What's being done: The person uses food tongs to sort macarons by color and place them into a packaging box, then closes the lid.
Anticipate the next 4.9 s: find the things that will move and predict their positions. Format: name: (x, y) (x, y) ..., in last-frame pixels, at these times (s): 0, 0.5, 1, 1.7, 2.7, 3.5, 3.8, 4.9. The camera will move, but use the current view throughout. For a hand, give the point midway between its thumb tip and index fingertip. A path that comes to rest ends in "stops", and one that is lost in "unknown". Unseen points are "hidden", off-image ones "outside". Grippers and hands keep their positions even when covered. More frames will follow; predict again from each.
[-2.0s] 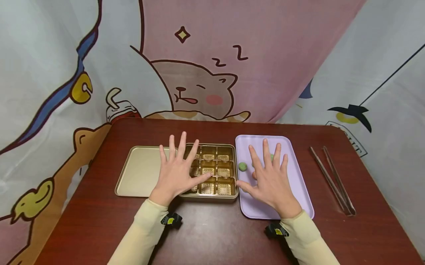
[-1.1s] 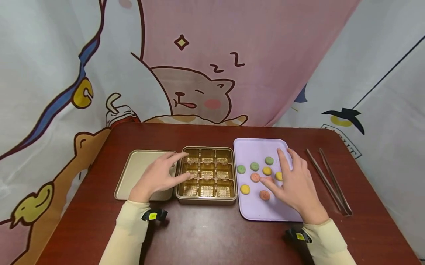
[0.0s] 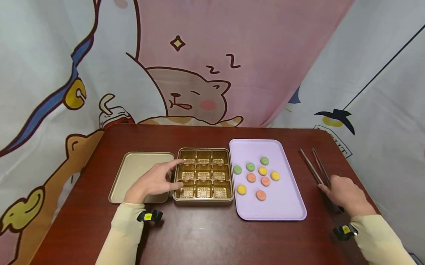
metal tongs: (324, 181) (326, 181) (325, 178) (314, 186) (309, 191) (308, 192) (307, 192) (307, 183)
yellow macaron: (275, 176) (275, 176) (275, 176) (275, 176) (275, 176) (274, 177) (273, 176) (273, 161)
right hand: (333, 191) (336, 189) (336, 183) (322, 191) (319, 201) (316, 201) (315, 201) (314, 190)

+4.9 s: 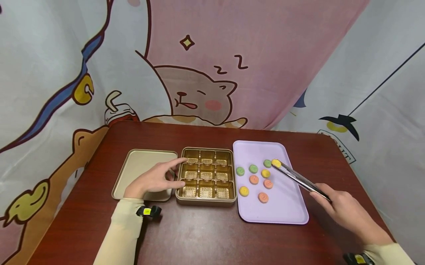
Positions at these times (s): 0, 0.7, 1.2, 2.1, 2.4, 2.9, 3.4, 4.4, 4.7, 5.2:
metal tongs: (310, 186) (278, 180) (250, 182) (226, 185) (231, 186) (248, 182) (275, 181) (299, 186) stops
yellow macaron: (276, 163) (243, 164) (213, 170) (185, 190) (189, 193) stops
right hand: (317, 194) (285, 188) (257, 187) (242, 193) (243, 191) (260, 189) (284, 188) (307, 194) stops

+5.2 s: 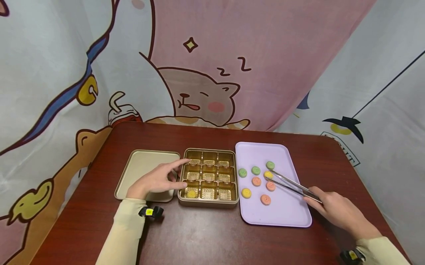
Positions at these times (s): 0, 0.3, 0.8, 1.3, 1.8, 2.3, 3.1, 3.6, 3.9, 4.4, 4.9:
metal tongs: (301, 191) (301, 191) (300, 191) (299, 191) (300, 189) (294, 185) (268, 179) (248, 179) (237, 178) (230, 178) (230, 177)
yellow macaron: (268, 175) (269, 175) (268, 174) (267, 175) (267, 171) (260, 167) (232, 163) (211, 167) (201, 169) (194, 169) (191, 177)
right hand: (310, 199) (308, 199) (307, 198) (307, 199) (306, 196) (301, 192) (275, 187) (255, 185) (245, 184) (237, 182) (240, 182)

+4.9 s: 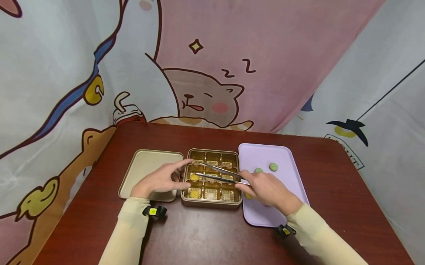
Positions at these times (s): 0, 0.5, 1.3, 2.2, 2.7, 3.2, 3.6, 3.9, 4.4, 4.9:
metal tongs: (233, 178) (240, 179) (259, 183) (286, 196) (286, 201) stops
right hand: (244, 183) (249, 184) (270, 192) (295, 203) (298, 210) stops

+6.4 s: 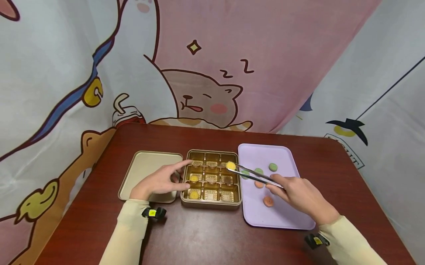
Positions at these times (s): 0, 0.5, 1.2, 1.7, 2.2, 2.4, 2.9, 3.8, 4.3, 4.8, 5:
metal tongs: (268, 180) (246, 171) (232, 166) (234, 166) (237, 166) (241, 166) (256, 169) (276, 180) (286, 187) (294, 195) (294, 196)
yellow macaron: (230, 166) (212, 159) (198, 162) stops
right hand: (275, 189) (255, 180) (242, 172) (244, 173) (247, 174) (251, 174) (266, 177) (285, 189) (297, 196) (304, 205) (304, 205)

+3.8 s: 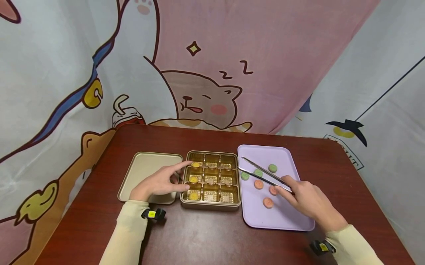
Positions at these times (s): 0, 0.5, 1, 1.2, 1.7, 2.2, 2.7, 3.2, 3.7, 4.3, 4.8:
metal tongs: (276, 180) (286, 188) (293, 196) (293, 197) (293, 198) (293, 198) (292, 198) (291, 199) (291, 195) (287, 186) (273, 190)
pink-orange macaron: (258, 184) (258, 184) (258, 184) (258, 184) (259, 184) (259, 184) (258, 184) (257, 183) (258, 178) (253, 168) (237, 175)
right hand: (285, 189) (296, 197) (303, 206) (304, 206) (303, 207) (302, 207) (301, 208) (299, 208) (300, 203) (296, 195) (279, 196)

